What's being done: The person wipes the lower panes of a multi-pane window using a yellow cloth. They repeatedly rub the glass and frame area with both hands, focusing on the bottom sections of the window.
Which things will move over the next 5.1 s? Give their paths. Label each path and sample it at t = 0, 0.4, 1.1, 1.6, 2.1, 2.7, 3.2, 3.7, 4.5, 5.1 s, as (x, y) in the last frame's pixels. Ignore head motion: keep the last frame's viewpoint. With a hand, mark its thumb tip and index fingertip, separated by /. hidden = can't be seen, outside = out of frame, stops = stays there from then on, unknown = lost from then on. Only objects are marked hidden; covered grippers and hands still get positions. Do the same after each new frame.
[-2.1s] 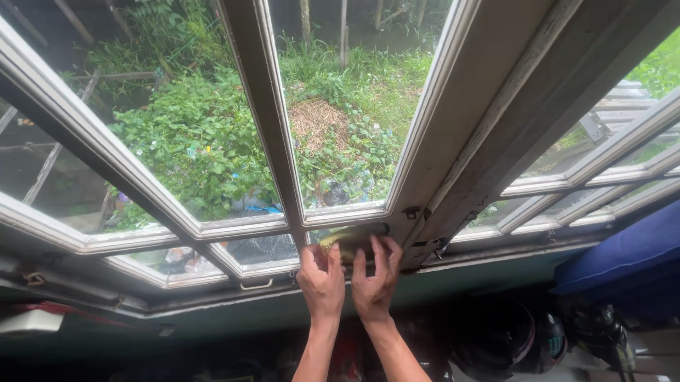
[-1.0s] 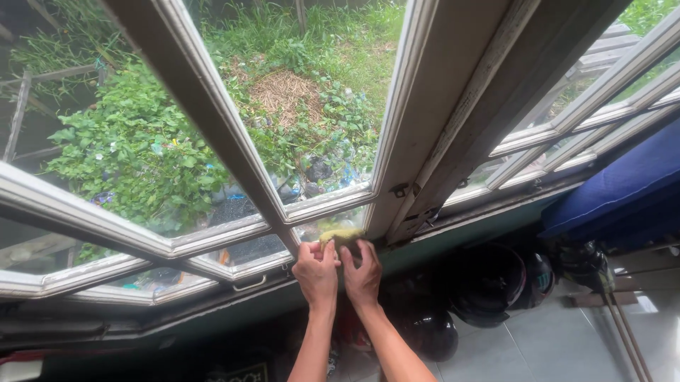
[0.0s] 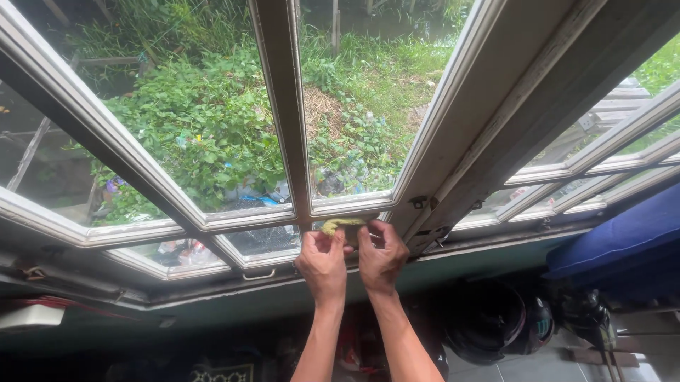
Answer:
yellow cloth: (343, 227) (362, 228) (366, 226) (352, 246) (319, 257) (314, 252) (327, 240) (334, 239) (351, 252) (352, 289)
left hand: (344, 228)/(336, 237) (358, 238)/(352, 241) (352, 226)/(351, 232) (343, 249)/(340, 258) (265, 279)/(270, 272) (274, 270)/(281, 262) (276, 274)/(283, 267) (308, 265)/(311, 257) (318, 278)/(318, 269) (339, 289)/(347, 279)
right hand: (363, 227)/(370, 224) (379, 236)/(383, 225) (384, 219)/(385, 217) (362, 244)/(365, 238) (321, 257)/(332, 248) (319, 253)/(323, 240) (342, 234)/(343, 226) (343, 238)/(343, 226) (363, 251)/(365, 241) (375, 280)/(398, 251)

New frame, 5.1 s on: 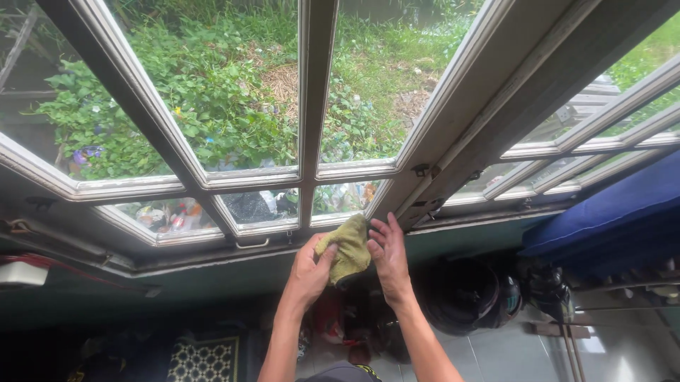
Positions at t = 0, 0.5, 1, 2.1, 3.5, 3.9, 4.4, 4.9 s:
yellow cloth: (347, 247) (350, 218) (358, 195) (322, 197) (367, 186) (353, 213) (331, 210) (344, 198)
left hand: (336, 246)/(343, 239) (337, 220)/(317, 214) (357, 189)/(353, 191) (317, 201)/(311, 202) (374, 180)/(366, 191) (355, 208)/(348, 213) (324, 212)/(316, 215) (337, 201)/(323, 203)
right hand: (370, 239)/(390, 214) (361, 213)/(384, 205) (362, 198)/(368, 196) (331, 186)/(335, 182) (381, 187)/(383, 179) (363, 216)/(366, 209) (340, 210)/(346, 202) (358, 193)/(367, 191)

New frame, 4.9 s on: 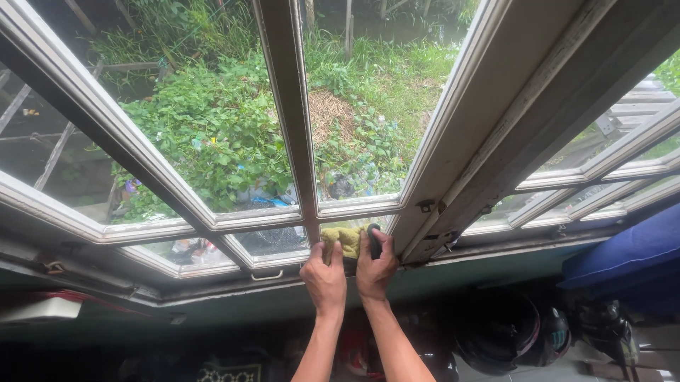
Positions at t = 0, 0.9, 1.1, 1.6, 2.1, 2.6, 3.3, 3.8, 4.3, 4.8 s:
yellow cloth: (347, 241) (349, 229) (338, 231) (326, 233) (336, 246) (358, 244) (357, 235) (348, 245) (351, 261) (379, 262)
left hand: (339, 245)/(327, 246) (336, 242)/(330, 232) (323, 242)/(319, 236) (307, 247)/(301, 248) (331, 245)/(296, 258) (343, 235)/(301, 243) (343, 237)/(306, 239) (327, 250)/(297, 252) (337, 266)/(305, 268) (371, 260)/(347, 266)
right hand: (361, 236)/(371, 232) (351, 242)/(360, 237) (344, 234)/(353, 229) (327, 241)/(332, 238) (335, 251)/(341, 253) (367, 234)/(373, 238) (364, 233)/(370, 231) (350, 246)/(355, 243) (361, 261)/(364, 260) (388, 270)/(406, 261)

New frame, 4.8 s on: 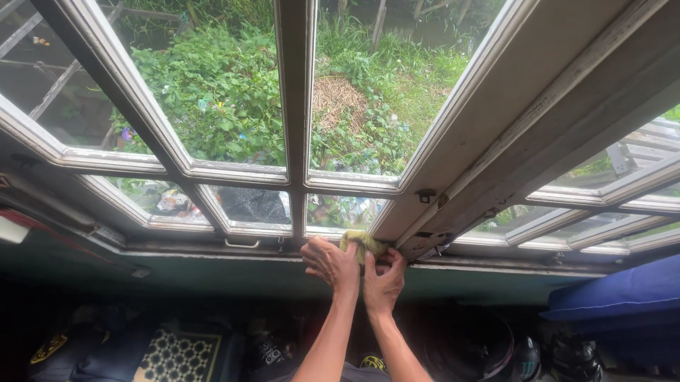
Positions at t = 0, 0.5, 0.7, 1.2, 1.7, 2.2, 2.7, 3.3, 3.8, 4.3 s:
yellow cloth: (361, 245) (335, 243) (335, 244) (335, 237) (334, 213) (286, 208) (284, 239) (340, 238) (292, 240) (316, 252)
left hand: (353, 242)/(327, 243) (310, 239)/(280, 244) (312, 240)/(301, 245) (320, 237)/(315, 232) (315, 228)/(315, 221) (270, 231)/(265, 229) (274, 255)/(269, 255) (330, 241)/(325, 246) (280, 252)/(273, 251) (291, 239)/(296, 227)
right hand: (368, 255)/(389, 250) (359, 257)/(380, 246) (347, 251)/(368, 239) (349, 233)/(350, 237) (365, 208)/(361, 210) (301, 195)/(305, 197) (298, 221)/(297, 227) (358, 232)/(354, 235) (311, 228)/(306, 233) (329, 262)/(331, 259)

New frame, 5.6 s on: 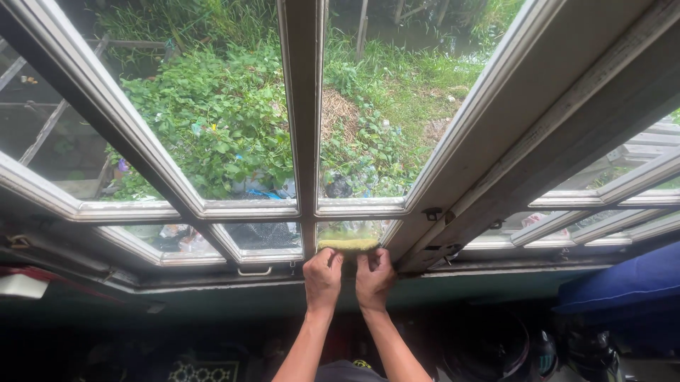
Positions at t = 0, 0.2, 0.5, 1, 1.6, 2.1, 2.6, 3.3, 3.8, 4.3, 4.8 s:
yellow cloth: (347, 247) (348, 246) (357, 241) (354, 250) (369, 238) (359, 249) (349, 261) (330, 259) (332, 300) (319, 283) (321, 256)
left hand: (342, 252)/(338, 264) (341, 254)/(337, 259) (353, 243)/(343, 248) (355, 257)/(348, 257) (363, 238)/(355, 245) (359, 256)/(354, 260) (330, 260)/(327, 269) (316, 264)/(319, 267) (326, 313)/(320, 289) (315, 290)/(309, 293) (318, 255)/(316, 259)
right hand: (361, 253)/(367, 255) (360, 254)/(369, 253) (369, 240)/(379, 243) (364, 255)/(376, 254) (382, 238)/(386, 240) (374, 257)/(380, 259) (366, 261)/(384, 263) (342, 256)/(347, 260) (345, 289)/(356, 279) (318, 280)/(314, 277) (329, 265)/(314, 251)

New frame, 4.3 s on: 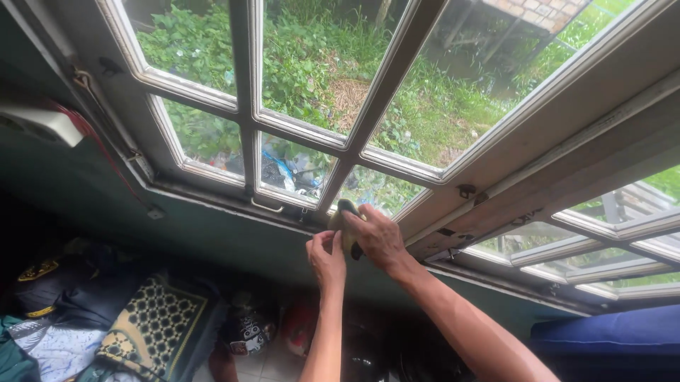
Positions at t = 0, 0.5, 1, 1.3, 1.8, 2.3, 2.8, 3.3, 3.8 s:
yellow cloth: (347, 226) (371, 192) (433, 212) (416, 221) (369, 222) (355, 224) (385, 229) (396, 188) (394, 192)
left hand: (340, 232)/(332, 234) (364, 194)/(359, 197) (428, 195)/(420, 197) (419, 210)/(414, 211) (358, 215)/(342, 220) (344, 218)/(337, 219) (364, 241)/(367, 233) (307, 194)/(313, 191) (307, 195)/(313, 193)
right hand: (350, 221)/(347, 217) (381, 198)/(371, 182) (445, 218)/(445, 196) (424, 233)/(426, 215) (382, 215)/(389, 210) (373, 225)/(376, 218) (385, 232)/(398, 231) (382, 188)/(395, 180) (382, 205)/(394, 193)

